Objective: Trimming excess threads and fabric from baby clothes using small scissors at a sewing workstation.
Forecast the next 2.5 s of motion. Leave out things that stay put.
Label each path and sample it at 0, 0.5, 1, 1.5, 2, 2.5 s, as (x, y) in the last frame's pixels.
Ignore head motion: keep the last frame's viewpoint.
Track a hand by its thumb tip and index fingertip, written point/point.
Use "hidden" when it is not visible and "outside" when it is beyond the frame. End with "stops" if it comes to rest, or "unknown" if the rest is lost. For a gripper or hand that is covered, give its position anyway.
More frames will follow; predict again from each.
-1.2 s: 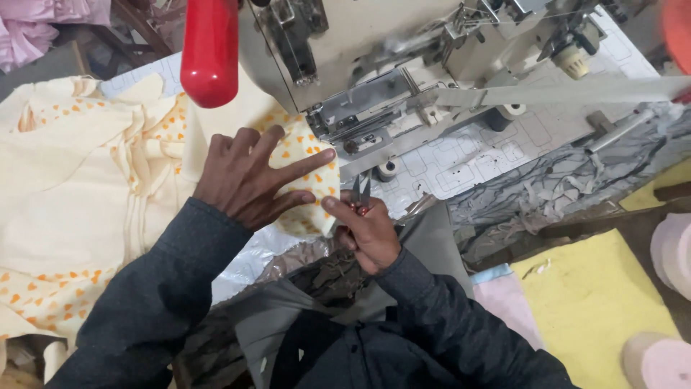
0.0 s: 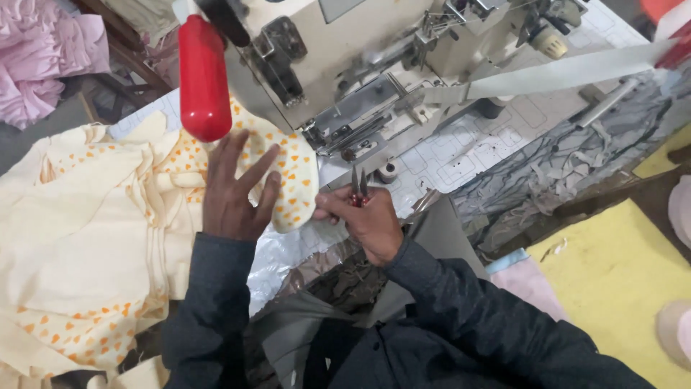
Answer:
small red-handled thread snips: (360, 189) (327, 270) (360, 272) (336, 300) (374, 190) (389, 185)
cream garment piece with orange hearts and white trim: (276, 173) (259, 144) (259, 144) (259, 144) hidden hidden
cream garment piece with orange hearts: hidden hidden outside outside (296, 204) (326, 210)
left hand: (275, 174)/(270, 148) (207, 181)/(197, 159) (34, 227)/(37, 218) (228, 372)/(227, 329) (278, 147)/(278, 143) (320, 176)/(305, 156)
right hand: (318, 198)/(323, 198) (308, 276)/(302, 290) (341, 283)/(335, 293) (302, 349)/(292, 319) (347, 195)/(350, 190) (351, 192)/(350, 190)

